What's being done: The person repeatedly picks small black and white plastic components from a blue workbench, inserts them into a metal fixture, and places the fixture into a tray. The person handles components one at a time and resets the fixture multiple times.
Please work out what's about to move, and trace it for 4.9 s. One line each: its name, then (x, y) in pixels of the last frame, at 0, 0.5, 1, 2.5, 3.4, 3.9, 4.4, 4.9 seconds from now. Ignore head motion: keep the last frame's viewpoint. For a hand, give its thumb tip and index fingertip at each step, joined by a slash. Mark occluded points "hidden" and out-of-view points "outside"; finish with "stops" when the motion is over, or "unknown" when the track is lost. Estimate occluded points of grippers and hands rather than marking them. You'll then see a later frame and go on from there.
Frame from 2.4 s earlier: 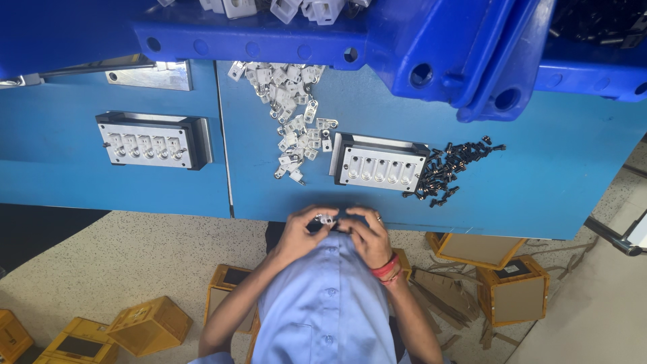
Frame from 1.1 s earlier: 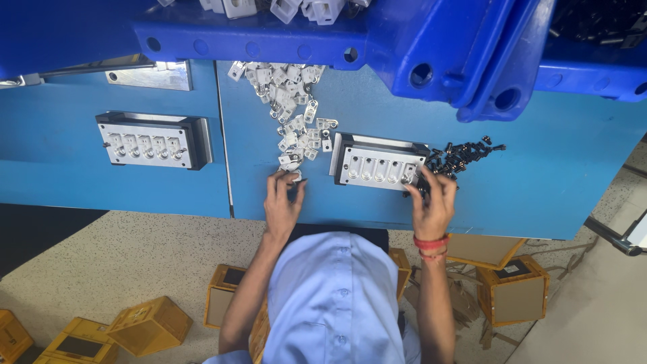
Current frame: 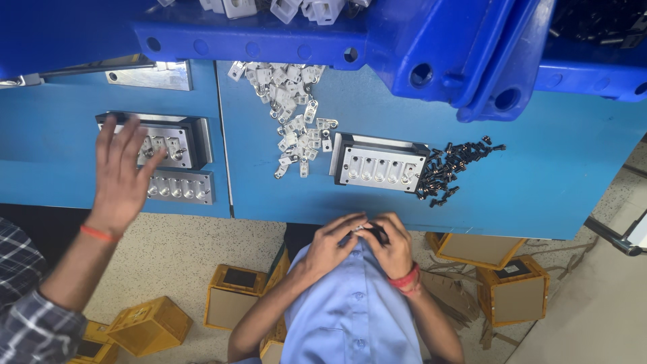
small white plastic housing: (361, 226) (337, 222) (354, 219) (396, 170) stops
small white plastic housing: (304, 169) (304, 169) (304, 169) (346, 215) (340, 220) (354, 223) (382, 168) (383, 169)
small white plastic housing: (281, 171) (281, 171) (281, 171) (281, 171) (281, 171) (281, 171) (281, 171) (339, 210)
left hand: (357, 233)/(364, 217) (338, 226)/(346, 210) (352, 247)/(357, 208) (349, 220)/(352, 206) (343, 227)/(349, 212) (354, 251)/(356, 212) (292, 184)/(273, 173) (334, 218)/(346, 196)
right hand: (360, 233)/(368, 223) (355, 279)/(353, 270) (357, 237)/(364, 221) (413, 198)/(414, 194) (361, 261)/(359, 255) (359, 241)/(363, 226) (383, 181)/(395, 163) (424, 210)/(432, 205)

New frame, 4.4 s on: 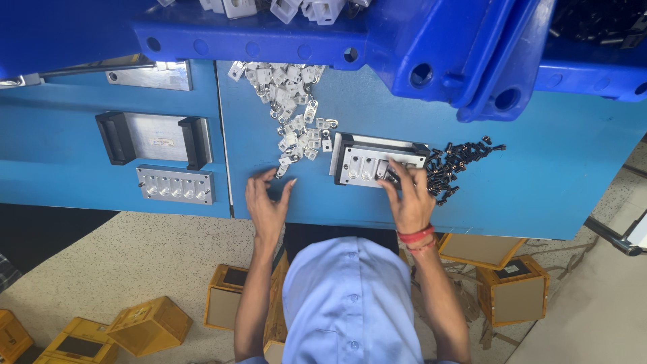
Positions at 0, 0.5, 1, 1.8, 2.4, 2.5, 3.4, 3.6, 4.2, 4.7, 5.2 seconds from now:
metal tweezers: hidden hidden hidden hidden hidden hidden (399, 248) (425, 244) hidden hidden hidden
small white plastic housing: (281, 171) (338, 212) hidden hidden (345, 220) (346, 219) (370, 168) stops
small white plastic housing: hidden hidden hidden hidden hidden hidden hidden hidden (331, 199) (354, 234) (347, 228)
small black plastic pin: hidden hidden hidden (434, 203) (434, 203) (434, 203) (434, 203) (434, 203) (432, 205) (360, 244) hidden
left hand: (292, 185)/(273, 174) (334, 219)/(345, 198) (366, 199)/(386, 171) (354, 233)/(364, 216) (346, 226)/(356, 210) (345, 225)/(357, 208) (372, 180)/(371, 162) (361, 173)/(359, 148) (330, 203)/(331, 189) (349, 243)/(364, 220) (348, 234)/(358, 217)
right hand: (382, 183)/(394, 164) (424, 211)/(432, 206) (418, 203)/(424, 200) (360, 234)/(368, 223) (365, 222)/(361, 216) (375, 225)/(371, 217) (391, 244)/(396, 241) (420, 235)/(422, 237) (429, 208)/(436, 205) (365, 252)/(369, 248) (363, 231)/(365, 225)

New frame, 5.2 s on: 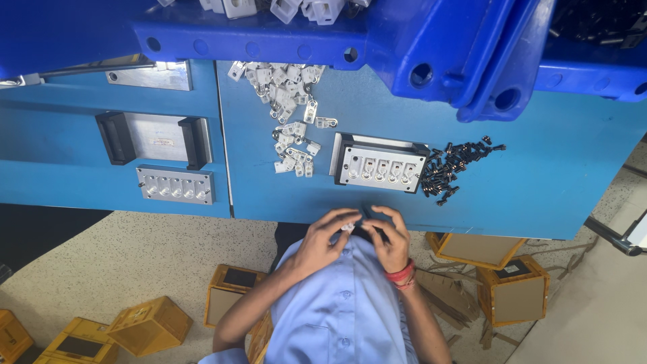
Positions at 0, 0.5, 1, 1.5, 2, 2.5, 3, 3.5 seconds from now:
metal five-slot fixture plate: (382, 169) (382, 169) (382, 169) (382, 169) (368, 192) (144, 145) stops
metal five-slot fixture plate: (175, 185) (175, 185) (175, 185) (175, 185) (175, 185) (175, 185) (176, 184) (379, 189)
metal tweezers: hidden (366, 237) (363, 241) (401, 248) (438, 285) (383, 270) (364, 254) (484, 276)
small white plastic housing: (408, 173) (408, 173) (408, 173) (408, 173) (397, 204) (173, 146) stops
small white plastic housing: (395, 171) (395, 171) (395, 171) (395, 171) (382, 198) (158, 146) stops
small white plastic housing: (382, 170) (382, 170) (382, 170) (382, 170) (368, 193) (143, 145) stops
small white plastic housing: (369, 168) (369, 168) (369, 168) (369, 168) (353, 187) (129, 145) stops
small white plastic housing: (348, 227) (352, 219) (349, 217) (356, 166) (339, 182) (115, 144) stops
left hand: (349, 233)/(359, 216) (353, 227)/(363, 212) (347, 221)/(359, 206) (360, 185)/(355, 161) (355, 206)/(354, 199) (143, 162)/(152, 149) (224, 208)/(200, 167) (417, 215)/(413, 161)
right hand: (364, 231)/(366, 224) (372, 255)/(370, 250) (362, 259)/(364, 256) (396, 249)/(401, 246) (434, 292)/(442, 288) (381, 279)/(386, 278) (364, 266)/(369, 263) (490, 281)/(487, 265)

